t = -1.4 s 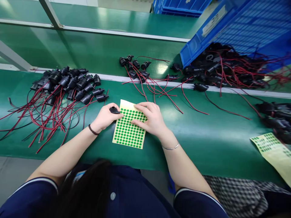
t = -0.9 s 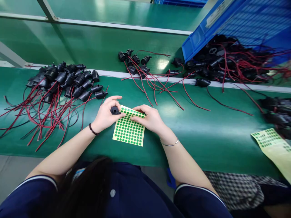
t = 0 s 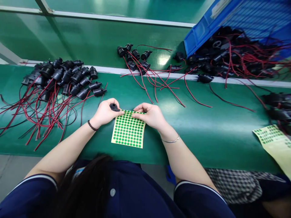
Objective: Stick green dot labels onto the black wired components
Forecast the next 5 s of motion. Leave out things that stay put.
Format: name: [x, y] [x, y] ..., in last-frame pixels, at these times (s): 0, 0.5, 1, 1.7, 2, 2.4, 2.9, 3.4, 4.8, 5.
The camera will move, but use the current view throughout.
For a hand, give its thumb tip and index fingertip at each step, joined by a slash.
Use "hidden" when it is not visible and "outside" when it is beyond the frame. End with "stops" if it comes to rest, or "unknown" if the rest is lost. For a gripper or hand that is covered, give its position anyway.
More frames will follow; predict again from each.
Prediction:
yellow sheet of green dot labels: [129, 128] [130, 127] [130, 131] [134, 129] stops
green dot label: hidden hidden hidden hidden hidden hidden [134, 105] [139, 101] hidden hidden
left hand: [126, 112]/[118, 110] [124, 112]/[116, 109] [126, 113]/[121, 111] [124, 113]/[120, 111] [125, 112]/[122, 110] [123, 112]/[121, 110] [118, 109]/[117, 100] [115, 109]/[115, 101] [118, 112]/[119, 106] [118, 112]/[118, 105]
right hand: [131, 115]/[133, 111] [134, 115]/[140, 107] [131, 116]/[133, 114] [129, 111]/[128, 110] [127, 110]/[125, 110] [127, 111]/[126, 113] [131, 106]/[134, 106] [135, 102]/[139, 104] [123, 113]/[123, 112] [120, 112]/[122, 109]

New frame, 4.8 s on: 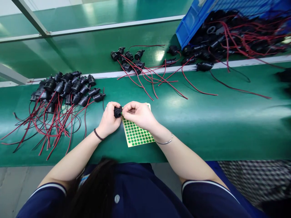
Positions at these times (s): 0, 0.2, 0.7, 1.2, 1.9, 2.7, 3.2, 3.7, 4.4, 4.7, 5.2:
black wired component: [118, 112] [117, 112] [115, 111] [114, 110] [116, 111] [115, 111] [114, 111] [116, 111] [107, 98] [117, 106] [118, 109]
green dot label: hidden hidden [119, 112] [118, 110] [120, 112] [119, 112] [119, 112] [120, 110] [121, 107] [122, 106] [56, 105]
left hand: [119, 115]/[119, 108] [119, 114]/[118, 108] [118, 114]/[115, 107] [120, 113]/[115, 107] [121, 113]/[117, 108] [117, 111]/[115, 108] [117, 112]/[115, 108] [118, 112]/[115, 107] [108, 99]/[108, 96] [121, 111]/[120, 102] [124, 115]/[122, 104]
right hand: [123, 115]/[123, 113] [121, 114]/[122, 111] [118, 115]/[119, 111] [121, 112]/[118, 111] [122, 110]/[120, 110] [120, 113]/[119, 113] [119, 112]/[119, 114] [119, 112]/[119, 113] [123, 111]/[118, 103] [126, 108]/[124, 106] [126, 110]/[122, 109]

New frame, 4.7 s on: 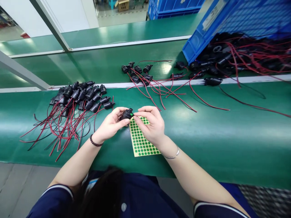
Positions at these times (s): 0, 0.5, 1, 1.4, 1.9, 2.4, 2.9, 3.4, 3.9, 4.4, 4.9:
yellow sheet of green dot labels: [144, 138] [144, 138] [144, 138] [144, 138] [144, 138] [144, 138] [144, 138] [144, 138] [145, 136] [145, 137] [147, 146]
black wired component: [127, 114] [127, 117] outside [47, 96] hidden hidden hidden hidden hidden hidden hidden
black wired component: hidden hidden hidden hidden hidden hidden [116, 93] [102, 89] [112, 105] [114, 109] [116, 114]
green dot label: [132, 114] [79, 110] outside hidden hidden hidden hidden hidden hidden hidden hidden
left hand: [131, 120]/[130, 111] [133, 123]/[132, 113] outside [52, 98]/[46, 94] [65, 90]/[53, 81] [122, 106]/[121, 102] [109, 92]/[124, 89] [108, 92]/[104, 88] [117, 108]/[112, 99] [119, 110]/[115, 106] [120, 115]/[119, 112]
right hand: [135, 117]/[133, 115] [135, 118]/[132, 117] [138, 116]/[139, 109] [137, 114]/[136, 111] [139, 88]/[138, 88] [133, 81]/[135, 79] [122, 77]/[123, 78] [136, 120]/[135, 118] [135, 121]/[134, 120] [134, 122]/[134, 123] [122, 116]/[124, 114]

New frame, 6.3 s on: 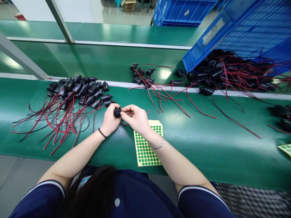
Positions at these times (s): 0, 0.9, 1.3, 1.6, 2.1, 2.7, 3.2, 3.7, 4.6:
black wired component: [117, 112] [116, 112] [116, 112] [117, 113] [115, 111] [117, 113] [116, 111] [112, 109] [104, 103]
green dot label: hidden [119, 111] [119, 112] hidden hidden hidden [119, 112] [114, 108] [102, 100]
left hand: [118, 114]/[119, 110] [121, 114]/[118, 110] [121, 113]/[118, 110] [122, 114]/[119, 111] [120, 113]/[117, 109] [117, 112]/[118, 110] [118, 112]/[117, 109] [122, 112]/[116, 108] [116, 105]/[110, 100]
right hand: [120, 113]/[121, 112] [121, 112]/[119, 111] [121, 112]/[119, 112] [122, 111]/[120, 111] [120, 112]/[120, 112] [120, 114]/[120, 115] [120, 113]/[120, 114] [120, 114]/[115, 111] [126, 110]/[123, 99]

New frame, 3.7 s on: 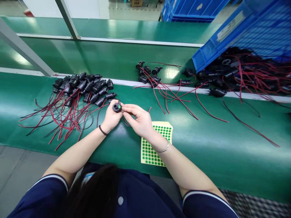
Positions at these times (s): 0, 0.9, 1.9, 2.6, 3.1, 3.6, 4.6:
yellow sheet of green dot labels: [156, 144] [156, 144] [156, 144] [156, 144] [156, 144] [159, 146] [145, 139]
black wired component: [117, 107] [109, 101] [83, 82] hidden hidden hidden hidden
black wired component: hidden hidden hidden [142, 71] [110, 90] [119, 105] [125, 112]
green dot label: [119, 107] [107, 98] hidden hidden hidden hidden hidden
left hand: [126, 111]/[121, 107] [120, 104]/[114, 99] [89, 85]/[82, 79] [123, 94]/[124, 94] [110, 81]/[111, 86] [128, 107]/[117, 100] [130, 116]/[128, 109]
right hand: [125, 113]/[119, 110] [131, 109]/[129, 98] [162, 90]/[161, 89] [144, 55]/[143, 58] [151, 96]/[148, 93] [154, 126]/[154, 124] [134, 115]/[136, 116]

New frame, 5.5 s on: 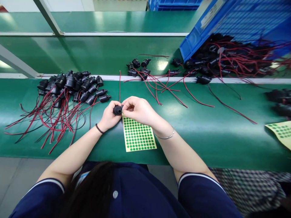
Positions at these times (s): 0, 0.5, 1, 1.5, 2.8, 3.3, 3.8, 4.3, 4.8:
black wired component: [118, 110] [115, 108] [112, 107] [113, 107] [110, 105] [113, 107] stops
left hand: [121, 113]/[120, 108] [120, 111]/[117, 106] [119, 108]/[114, 104] [119, 109]/[115, 104] [117, 107]/[110, 101] [117, 107]/[113, 103] stops
right hand: [125, 112]/[124, 113] [119, 110]/[121, 105] [117, 107]/[118, 104] [117, 108]/[119, 106] [116, 111]/[109, 106] [116, 107]/[117, 108] stops

